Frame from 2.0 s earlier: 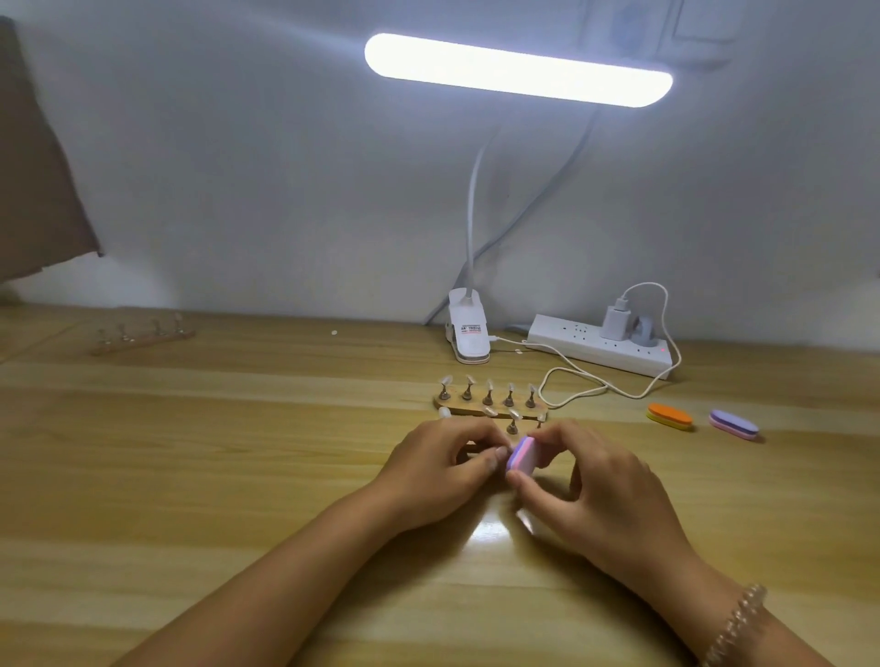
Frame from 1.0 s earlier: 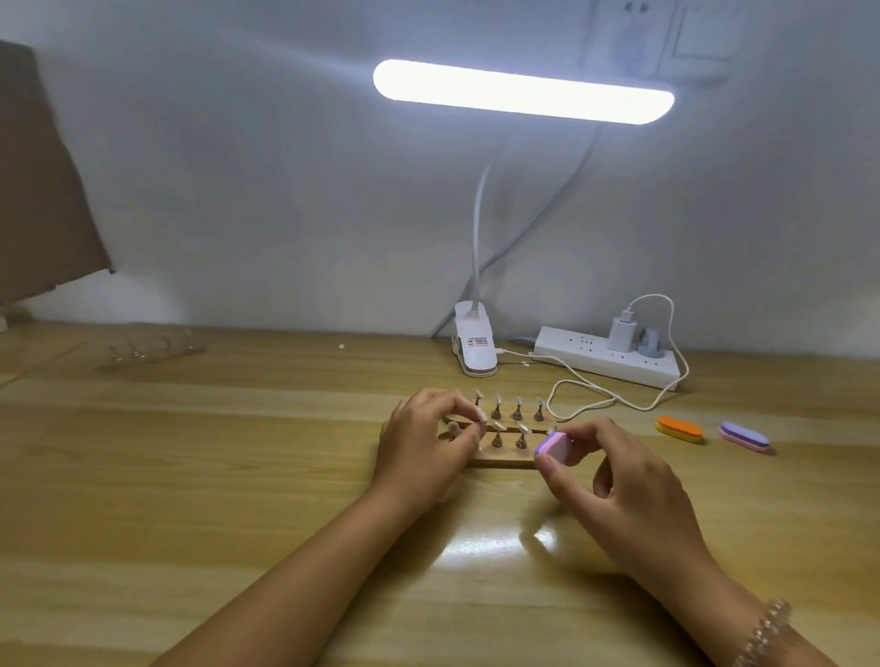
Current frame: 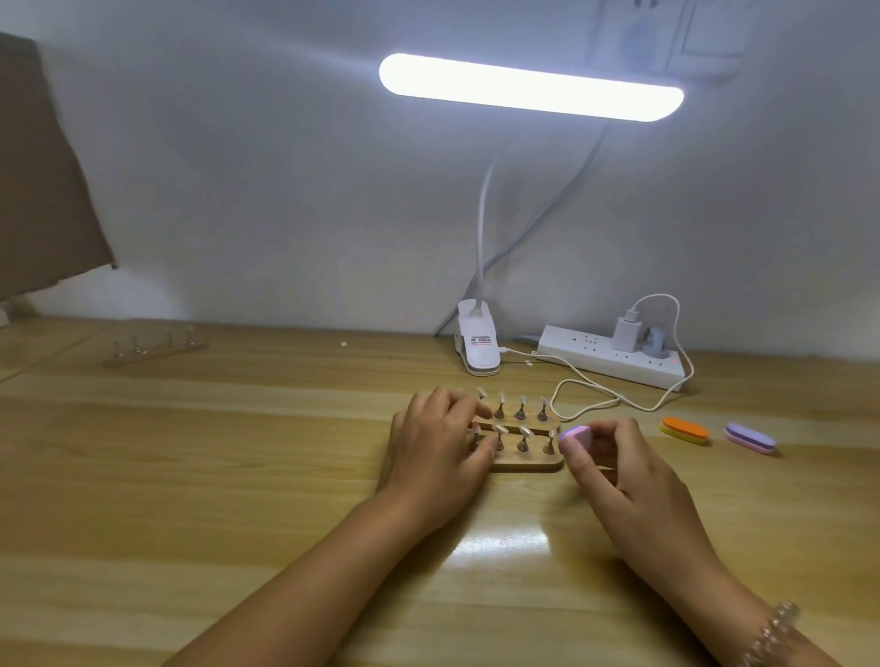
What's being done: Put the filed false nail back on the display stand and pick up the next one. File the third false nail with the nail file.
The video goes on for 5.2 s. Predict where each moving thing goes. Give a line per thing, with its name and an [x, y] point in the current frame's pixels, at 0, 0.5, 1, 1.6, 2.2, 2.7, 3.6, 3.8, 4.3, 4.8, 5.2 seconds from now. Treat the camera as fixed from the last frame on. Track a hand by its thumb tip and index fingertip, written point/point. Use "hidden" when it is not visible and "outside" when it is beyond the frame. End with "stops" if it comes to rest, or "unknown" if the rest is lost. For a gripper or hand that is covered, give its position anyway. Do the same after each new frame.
pink and purple nail buffer: [576, 439] [556, 449] [567, 449] [549, 461] [542, 466] [538, 475] [533, 470] [537, 468] [549, 456] [536, 470] [546, 462]
false nail on metal holder: [499, 436] [517, 458] [536, 481] [524, 480] [522, 477] hidden hidden hidden [528, 469] stops
left hand: [501, 433]/[494, 411] [499, 444]/[501, 435] [529, 490]/[542, 485] [518, 479]/[535, 478] [521, 470]/[532, 480] [516, 469]/[527, 485] [516, 466]/[525, 476] [517, 466]/[524, 480] [521, 465]/[530, 480] [512, 469]/[534, 476] [517, 473]/[535, 477]
right hand: [570, 443]/[577, 443] [547, 465]/[564, 450] [555, 470]/[570, 442] [533, 486]/[554, 465] [532, 488]/[547, 460] [527, 497]/[549, 476] [523, 495]/[539, 467] [525, 491]/[543, 463] [535, 479]/[554, 461] [525, 494]/[542, 466] [531, 486]/[551, 467]

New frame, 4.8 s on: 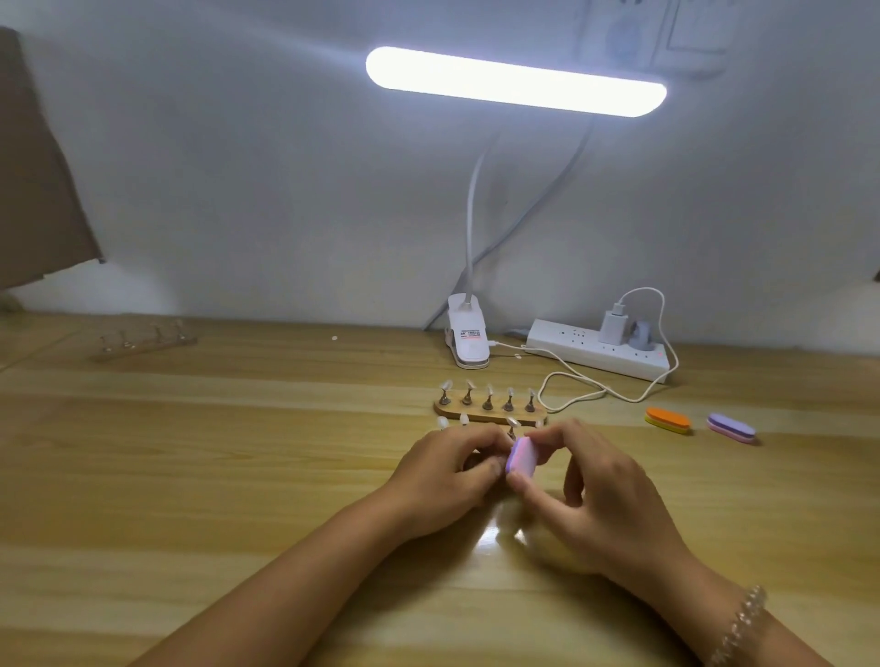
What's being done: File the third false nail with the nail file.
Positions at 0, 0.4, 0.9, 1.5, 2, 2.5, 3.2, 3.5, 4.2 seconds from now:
pink and purple nail buffer: [521, 458] [532, 450] [538, 447] [542, 439] [520, 455] [517, 465] [531, 443] [531, 441] [553, 435]
right hand: [511, 482]/[527, 454] [516, 474]/[537, 455] [521, 464]/[543, 450] [529, 457]/[546, 441] [507, 485]/[525, 453] [507, 497]/[531, 466] [520, 472]/[539, 449] [521, 468]/[531, 437] [536, 450]/[556, 439]

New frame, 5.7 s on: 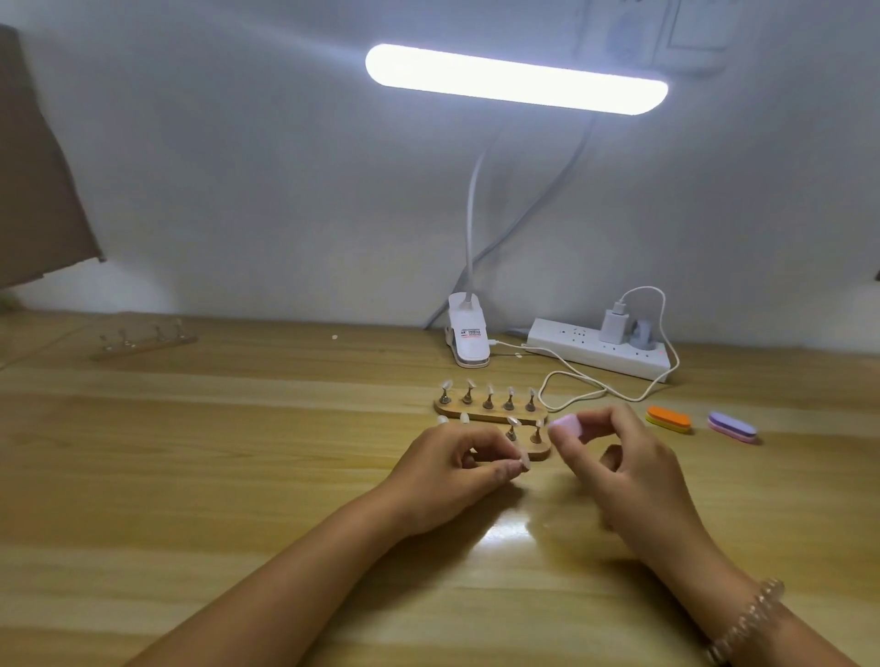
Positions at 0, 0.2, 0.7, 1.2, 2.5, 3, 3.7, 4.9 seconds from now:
pink and purple nail buffer: [565, 428] [526, 461] [563, 426] [523, 455] [528, 454] [520, 474] [536, 447] [528, 453]
false nail on metal holder: [524, 461] [524, 459] [524, 456] [505, 459] [513, 459] [514, 457] [517, 454] hidden
right hand: [551, 438]/[566, 430] [510, 480]/[538, 459] [550, 436]/[563, 429] [510, 479]/[531, 456] [518, 486]/[535, 447] [506, 508]/[529, 468] [518, 473]/[539, 448] [512, 488]/[534, 457]

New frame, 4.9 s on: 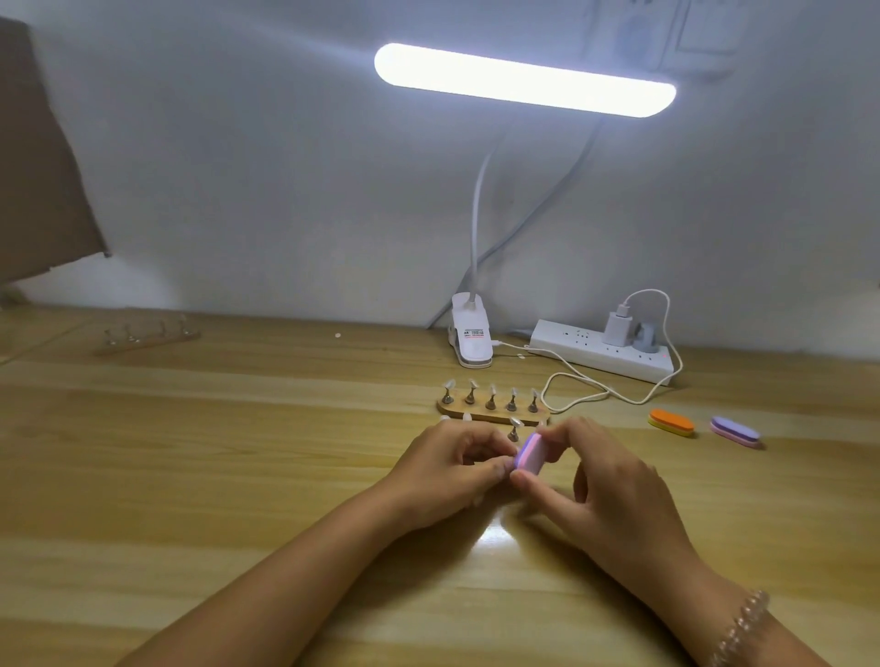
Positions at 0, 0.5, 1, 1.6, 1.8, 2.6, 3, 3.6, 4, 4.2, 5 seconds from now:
pink and purple nail buffer: [531, 454] [539, 442] [544, 447] [525, 457] [540, 446] [520, 462] [550, 438] [533, 448] [538, 443] [533, 447] [520, 461]
right hand: [514, 489]/[537, 458] [524, 467]/[547, 446] [527, 479]/[549, 441] [513, 485]/[530, 458] [527, 461]/[546, 452] [507, 482]/[530, 461] [539, 455]/[556, 439] [517, 471]/[538, 449] [521, 465]/[541, 445] [517, 468]/[540, 447] [508, 487]/[524, 457]

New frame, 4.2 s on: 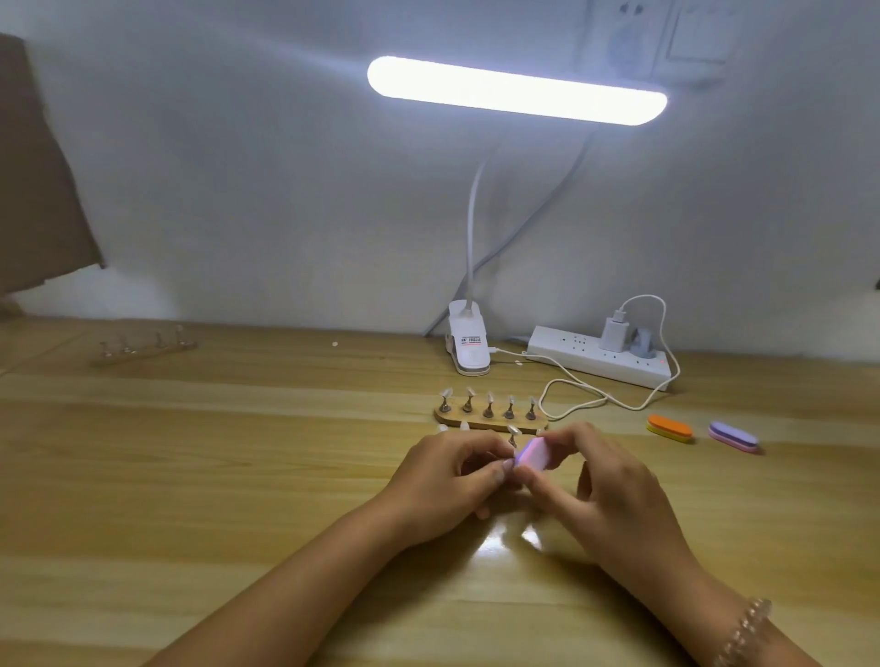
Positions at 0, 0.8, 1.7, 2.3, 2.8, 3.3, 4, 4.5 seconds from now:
pink and purple nail buffer: [531, 457] [518, 471] [530, 457] [522, 464] [535, 451] [519, 470] [529, 460] [518, 476]
right hand: [514, 479]/[538, 456] [506, 497]/[522, 466] [519, 476]/[536, 455] [510, 495]/[527, 462] [528, 478]/[538, 447] [508, 500]/[523, 466] [514, 485]/[533, 457] [504, 502]/[526, 472]

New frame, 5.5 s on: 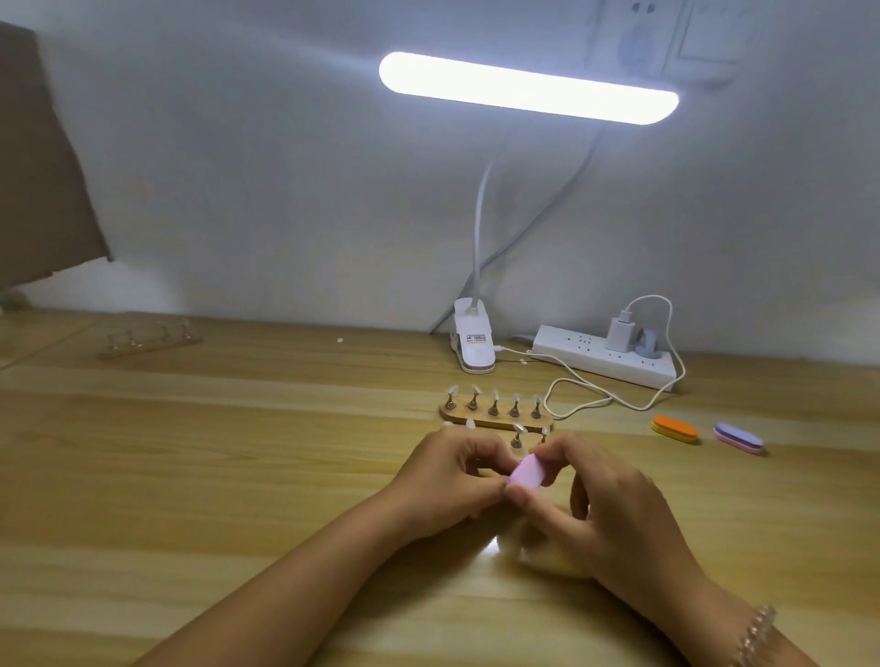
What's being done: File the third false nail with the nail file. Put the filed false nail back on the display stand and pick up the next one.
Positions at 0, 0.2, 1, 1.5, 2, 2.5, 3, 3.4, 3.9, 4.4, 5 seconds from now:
pink and purple nail buffer: [527, 473] [542, 460] [526, 470] [530, 464] [534, 460] [532, 468] [540, 455] [534, 457] [537, 454] [528, 467] [572, 435]
false nail on metal holder: hidden hidden hidden hidden hidden hidden hidden [517, 461] [520, 462] [511, 441] [500, 417]
left hand: [522, 484]/[528, 480] [525, 480]/[526, 476] [511, 474]/[519, 475] [516, 473]/[526, 475] [518, 480]/[531, 477] [525, 484]/[531, 477] [523, 474]/[531, 473] [516, 468]/[527, 472] [517, 471]/[527, 476] [520, 479]/[531, 478] [502, 417]/[494, 415]
right hand: [511, 494]/[538, 477] [529, 475]/[550, 466] [513, 491]/[535, 469] [513, 488]/[538, 464] [521, 477]/[540, 461] [516, 488]/[537, 467] [525, 471]/[539, 452] [519, 477]/[537, 452] [525, 473]/[544, 457] [516, 485]/[533, 471] [578, 429]/[574, 438]

